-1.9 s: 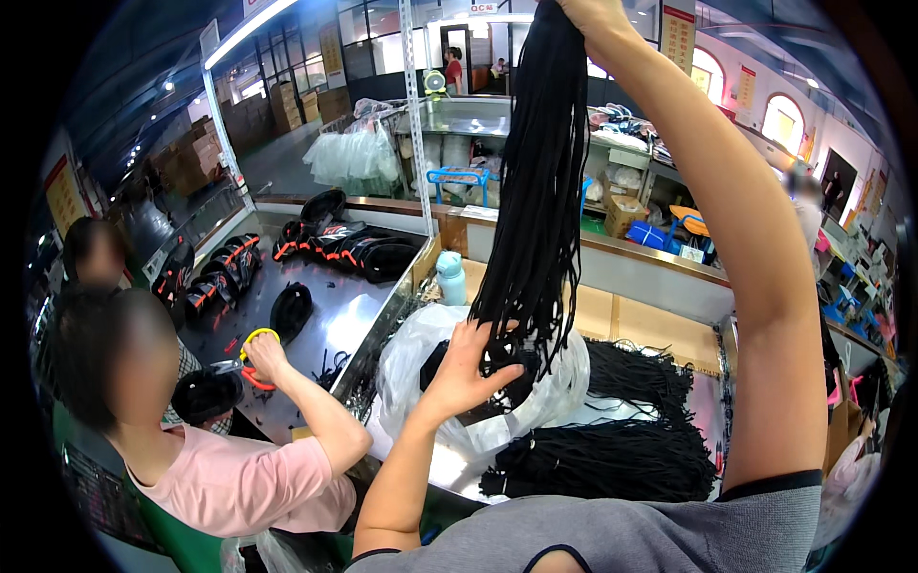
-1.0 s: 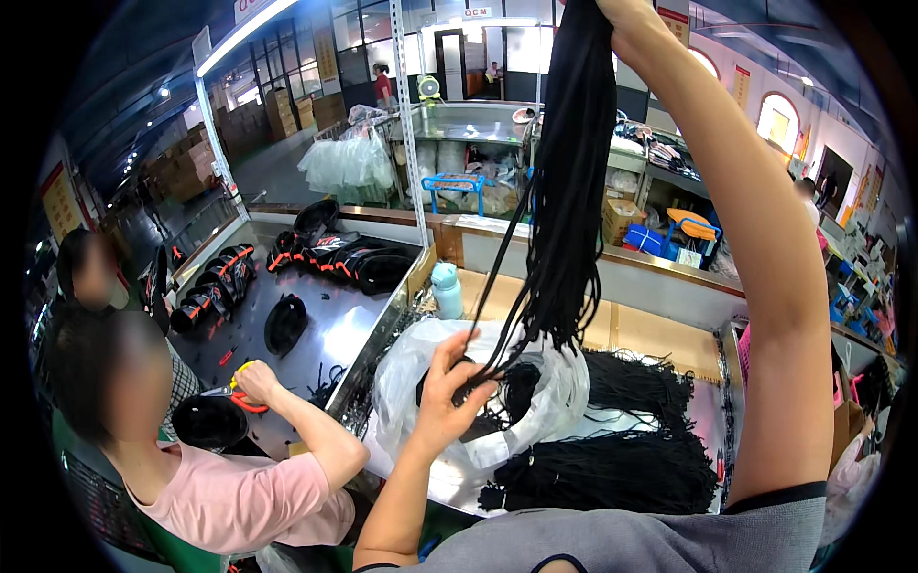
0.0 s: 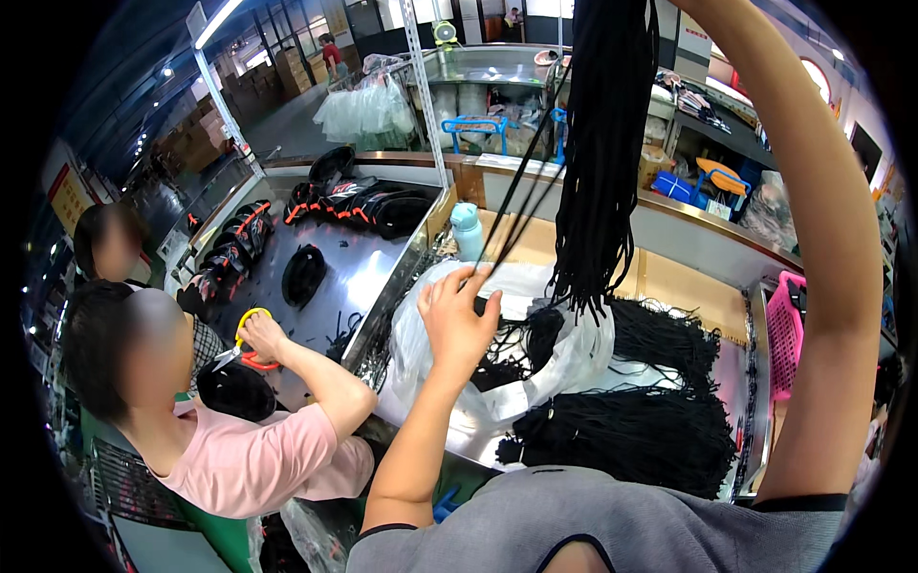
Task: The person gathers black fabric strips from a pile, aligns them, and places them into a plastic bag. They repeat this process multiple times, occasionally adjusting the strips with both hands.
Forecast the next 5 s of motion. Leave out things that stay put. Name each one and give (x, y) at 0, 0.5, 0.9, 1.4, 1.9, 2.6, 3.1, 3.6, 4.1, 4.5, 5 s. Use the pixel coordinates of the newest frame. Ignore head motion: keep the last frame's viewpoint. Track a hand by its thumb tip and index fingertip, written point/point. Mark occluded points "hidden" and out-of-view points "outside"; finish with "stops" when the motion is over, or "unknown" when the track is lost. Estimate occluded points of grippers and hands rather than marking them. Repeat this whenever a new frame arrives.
bundle of black fabric strips: (607, 129) (589, 136) (582, 132) (565, 106) (569, 88) (561, 75) (560, 85) (581, 95) (570, 103) (589, 116) (566, 88)
left hand: (497, 294)/(484, 269) (499, 308)/(481, 277) (475, 307)/(471, 295) (578, 268)/(558, 210) (462, 257)/(444, 231) (549, 297)/(534, 254) (486, 330)/(479, 309) (621, 193)/(609, 133) (543, 329)/(541, 292) (495, 282)/(482, 258) (598, 203)/(584, 152)

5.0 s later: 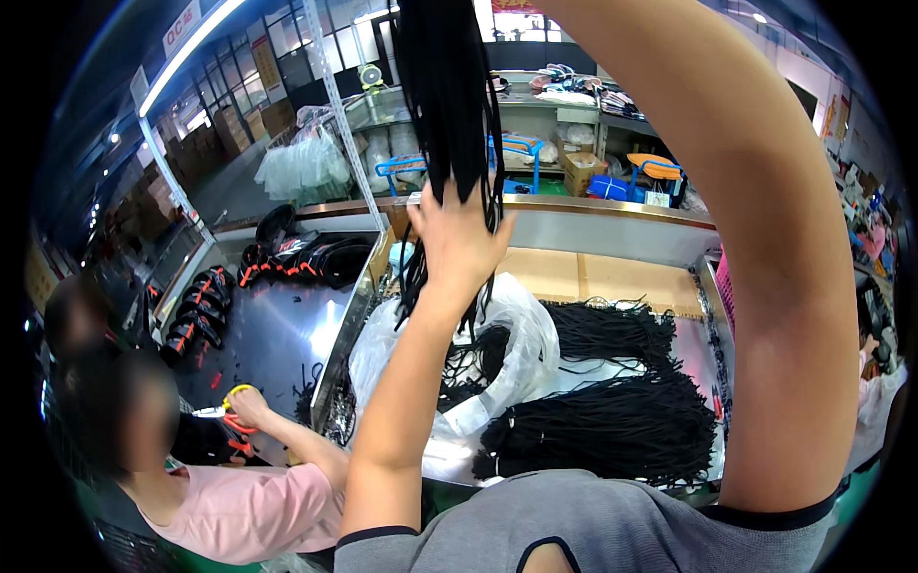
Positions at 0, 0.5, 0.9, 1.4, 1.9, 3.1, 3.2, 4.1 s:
bundle of black fabric strips: (452, 122) (439, 131) (434, 127) (438, 230) (441, 291) (441, 187) (439, 197) (453, 210)
left hand: (507, 217)/(486, 174) (483, 339)/(478, 304) (366, 295)/(359, 280) (447, 143)/(425, 120) (446, 177)/(430, 141) (483, 287)/(477, 240) (478, 312)/(477, 269) (484, 345)/(500, 319)
right hand: outside outside outside (378, 108)/(349, 32) (412, 145)/(422, 132) (376, 12)/(376, 17) outside/(367, 1) outside

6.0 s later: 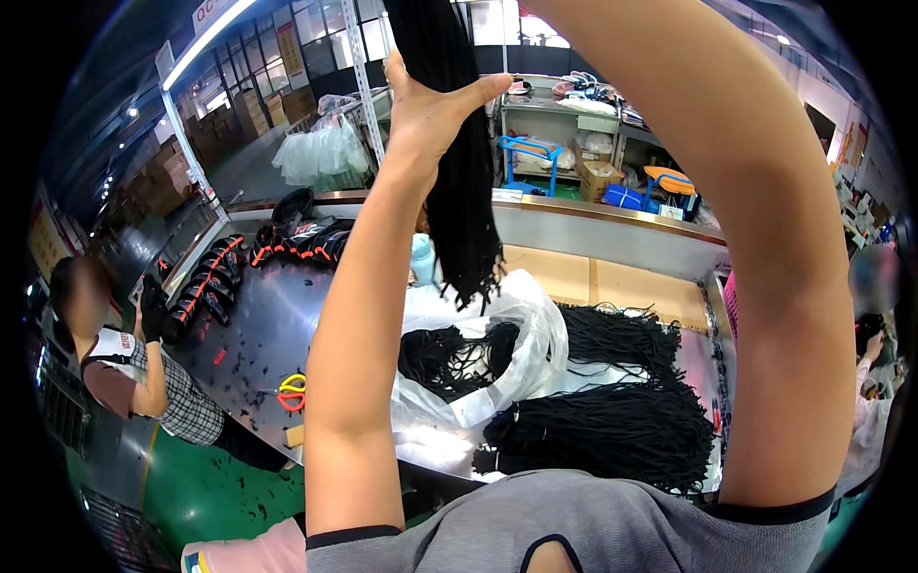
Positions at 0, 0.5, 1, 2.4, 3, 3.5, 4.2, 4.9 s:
bundle of black fabric strips: (456, 122) (436, 128) (477, 142) (542, 171) (588, 248) (596, 197) (540, 250) (554, 238)
left hand: (498, 91)/(423, 71) (484, 262)/(477, 223) (501, 311)/(498, 285) (511, 344)/(512, 333) (511, 368)/(527, 366) (518, 370)/(499, 334) (511, 177)/(499, 162) (541, 205)/(467, 127)
right hand: outside outside outside outside (648, 90)/(652, 94) (624, 53)/(628, 56) (516, 166)/(490, 109) (504, 130)/(507, 74)

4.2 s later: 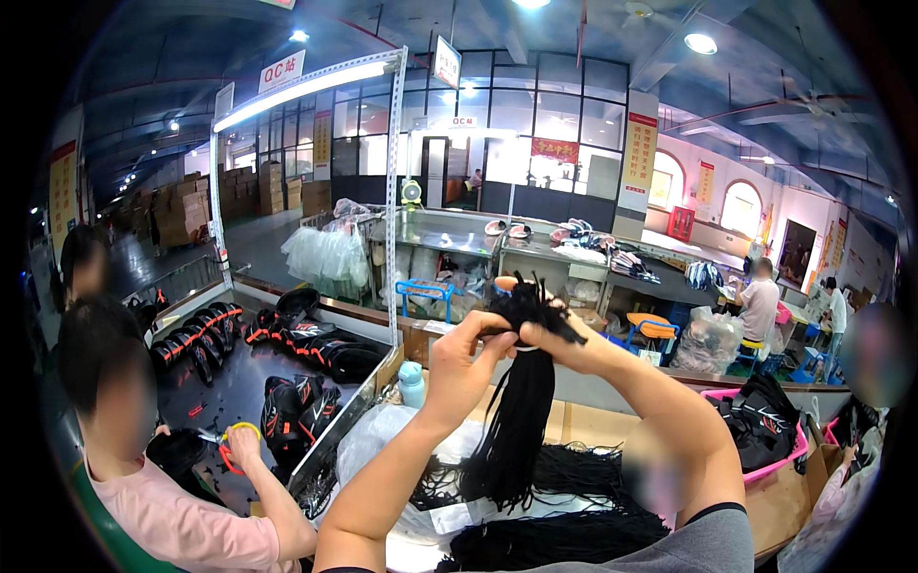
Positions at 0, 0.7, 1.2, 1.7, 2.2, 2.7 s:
bundle of black fabric strips: (524, 394) (535, 386) (542, 309) (537, 305) (490, 311) (489, 308)
left hand: (509, 338)/(503, 326) (529, 363)/(484, 297) (508, 451)/(501, 423) (476, 481)/(470, 457) (530, 329)/(469, 278) (483, 441)/(478, 423)
right hand: (515, 334)/(501, 283) (510, 306)/(519, 261) (490, 155)/(495, 153) (537, 113)/(540, 112) (438, 125)/(435, 127) (500, 123)/(495, 115)

